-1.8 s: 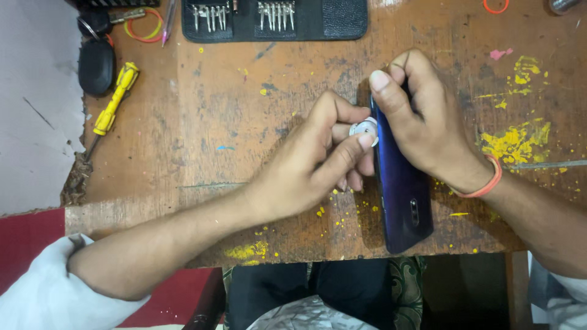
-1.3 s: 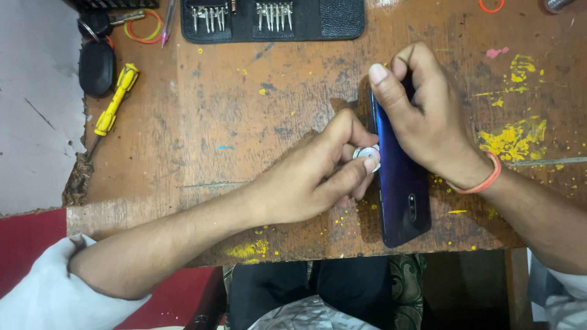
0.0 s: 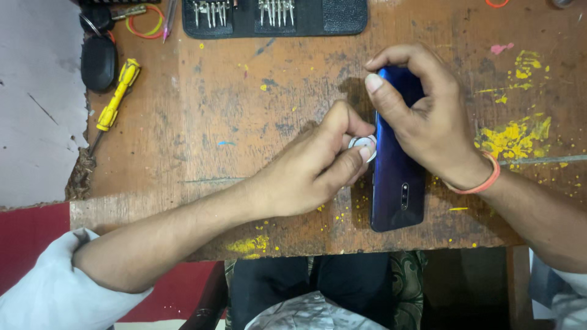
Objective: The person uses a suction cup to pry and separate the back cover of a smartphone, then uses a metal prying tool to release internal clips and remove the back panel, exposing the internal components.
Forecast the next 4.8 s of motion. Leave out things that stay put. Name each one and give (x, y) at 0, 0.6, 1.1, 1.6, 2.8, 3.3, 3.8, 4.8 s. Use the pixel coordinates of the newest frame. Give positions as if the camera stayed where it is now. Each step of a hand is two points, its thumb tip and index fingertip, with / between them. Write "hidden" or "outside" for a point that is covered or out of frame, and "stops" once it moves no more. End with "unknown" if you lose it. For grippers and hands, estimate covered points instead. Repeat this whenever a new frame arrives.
small round metal prying disc: (363, 148) (362, 147) (364, 159) (364, 169) (362, 176) (364, 180) stops
smartphone body: (399, 148) (398, 152) (401, 156) (401, 154) (398, 145) (399, 145) (402, 140) (408, 115)
blue phone back cover: (401, 148) (400, 152) (403, 156) (403, 154) (400, 145) (401, 145) (404, 140) (412, 115)
left hand: (366, 154)/(362, 141) (367, 148)/(360, 136) (367, 166)/(360, 154) (366, 176)/(359, 159) (372, 180)/(359, 161) (370, 187)/(362, 170) (364, 185)/(360, 169) (367, 192)/(359, 167)
right hand: (372, 83)/(380, 74) (365, 81)/(372, 79) (368, 82)/(371, 80) (367, 81)/(370, 81) (368, 67)/(372, 75) (375, 66)/(374, 73) (378, 59)/(377, 60) (425, 16)/(410, 35)

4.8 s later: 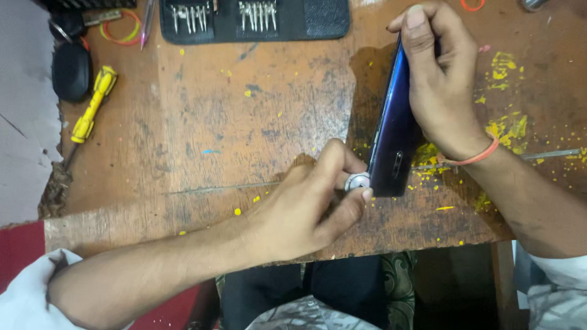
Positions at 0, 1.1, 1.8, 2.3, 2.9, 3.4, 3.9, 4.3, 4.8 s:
small round metal prying disc: (359, 184) (314, 101) (307, 104) (309, 110) (306, 118) (309, 127) (306, 99) (311, 89) (303, 86)
smartphone body: (398, 117) (388, 120) (384, 134) (386, 125) (381, 126) (389, 121) (387, 124) (387, 127) (383, 131)
blue phone back cover: (402, 117) (388, 120) (384, 134) (386, 125) (381, 126) (389, 121) (387, 124) (387, 127) (383, 131)
left hand: (360, 199)/(351, 173) (318, 117)/(315, 88) (313, 111)/(313, 91) (313, 108)/(313, 97) (313, 114)/(310, 107) (314, 125)/(311, 120) (310, 87)/(306, 86) (309, 85)/(306, 89) (304, 83)/(304, 67)
right hand: (413, 16)/(397, 35) (350, 137)/(377, 86) (341, 119)/(371, 106) (347, 102)/(372, 98) (341, 102)/(369, 96) (351, 89)/(375, 92) (349, 92)/(379, 98) (347, 98)/(388, 103) (345, 108)/(368, 101)

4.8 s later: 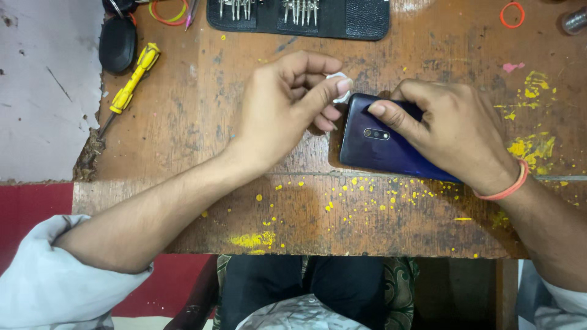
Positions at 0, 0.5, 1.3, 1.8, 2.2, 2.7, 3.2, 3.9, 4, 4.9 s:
small round metal prying disc: (338, 87) (343, 95) (337, 127) (338, 133) (343, 136) (341, 131) (340, 137) (339, 137) (341, 137) (340, 152)
left hand: (341, 83)/(340, 70) (345, 90)/(349, 76) (344, 122)/(344, 121) (352, 131)/(345, 113) (347, 150)/(347, 123) (340, 153)/(344, 123) (339, 154)/(342, 132) (340, 148)/(347, 126) (339, 147)/(344, 125) (334, 159)/(340, 141)
right hand: (374, 113)/(396, 110) (373, 111)/(396, 110) (377, 104)/(399, 108) (377, 106)/(399, 108) (374, 112)/(404, 100) (376, 180)/(377, 95) (370, 178)/(377, 95) (373, 186)/(368, 97) (373, 184)/(372, 98) (374, 179)/(378, 102)

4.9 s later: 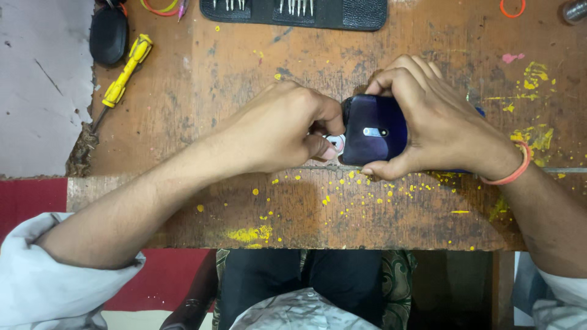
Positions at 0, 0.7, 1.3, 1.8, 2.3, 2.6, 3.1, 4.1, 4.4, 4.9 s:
small round metal prying disc: (335, 145) (337, 145) (337, 156) (341, 162) (350, 152) (351, 156) (351, 152) (354, 137) (352, 138) (351, 132)
smartphone body: (412, 137) (412, 136) (414, 137) (416, 139) (428, 138) (428, 139) (427, 137) (426, 127) (422, 127) (421, 125)
blue phone back cover: (414, 136) (415, 135) (417, 137) (419, 139) (430, 137) (430, 138) (430, 136) (429, 125) (425, 126) (423, 123)
left hand: (329, 152)/(335, 133) (332, 150)/(335, 135) (333, 163)/(338, 151) (337, 166)/(339, 155) (345, 156)/(355, 140) (358, 164)/(353, 147) (336, 155)/(344, 144) (353, 147)/(341, 130) (358, 152)/(341, 127) (363, 141)/(344, 114)
right hand: (370, 172)/(375, 93) (369, 173)/(379, 93) (369, 176)/(383, 105) (374, 176)/(385, 105) (380, 158)/(402, 105) (375, 148)/(401, 106) (377, 141)/(406, 103) (375, 108)/(395, 80) (367, 110)/(408, 84) (368, 103)/(398, 77)

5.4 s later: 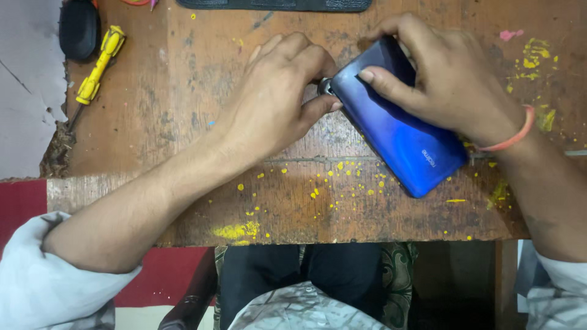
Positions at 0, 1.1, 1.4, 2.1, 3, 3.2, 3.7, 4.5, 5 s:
small round metal prying disc: (326, 88) (318, 72) (323, 71) (332, 104) (330, 86) (332, 93) (337, 108) (347, 137) (352, 156)
smartphone body: (399, 117) (379, 114) (382, 114) (381, 109) (380, 108) (380, 108) stops
blue phone back cover: (400, 116) (382, 112) (385, 112) (383, 106) (382, 104) (384, 104) (386, 103) (392, 100) (395, 100)
left hand: (335, 104)/(328, 73) (318, 69)/(318, 49) (320, 67)/(318, 55) (330, 105)/(336, 87) (330, 88)/(332, 61) (332, 92)/(332, 80) (332, 105)/(338, 94) (329, 133)/(346, 125) (330, 154)/(352, 142)
right hand: (365, 78)/(378, 36) (374, 48)/(392, 32) (378, 42)/(394, 30) (382, 35)/(396, 27) (391, 30)/(395, 24) (391, 28)/(397, 22) (397, 29)/(405, 24) (414, 18)/(417, 23) (420, 17)/(419, 28)

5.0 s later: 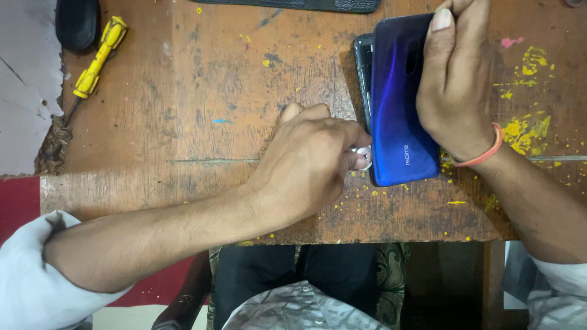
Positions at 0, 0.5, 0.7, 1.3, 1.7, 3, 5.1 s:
small round metal prying disc: (362, 158) (364, 169) (365, 174) (370, 181) (369, 187) (316, 118) hidden
blue phone back cover: (409, 101) (409, 100) (409, 100) (414, 100) (414, 100) (412, 95) (449, 87)
left hand: (340, 155)/(363, 143) (347, 169)/(363, 157) (347, 175)/(367, 163) (347, 184)/(369, 175) (357, 188)/(367, 184) (313, 122)/(326, 116) (365, 197)/(377, 181)
right hand: (445, 15)/(441, 27) (443, 17)/(437, 24) (441, 20)/(436, 24) (451, 17)/(442, 24) (451, 15)/(442, 22) (461, 12)/(447, 42) (479, 10)/(465, 35)

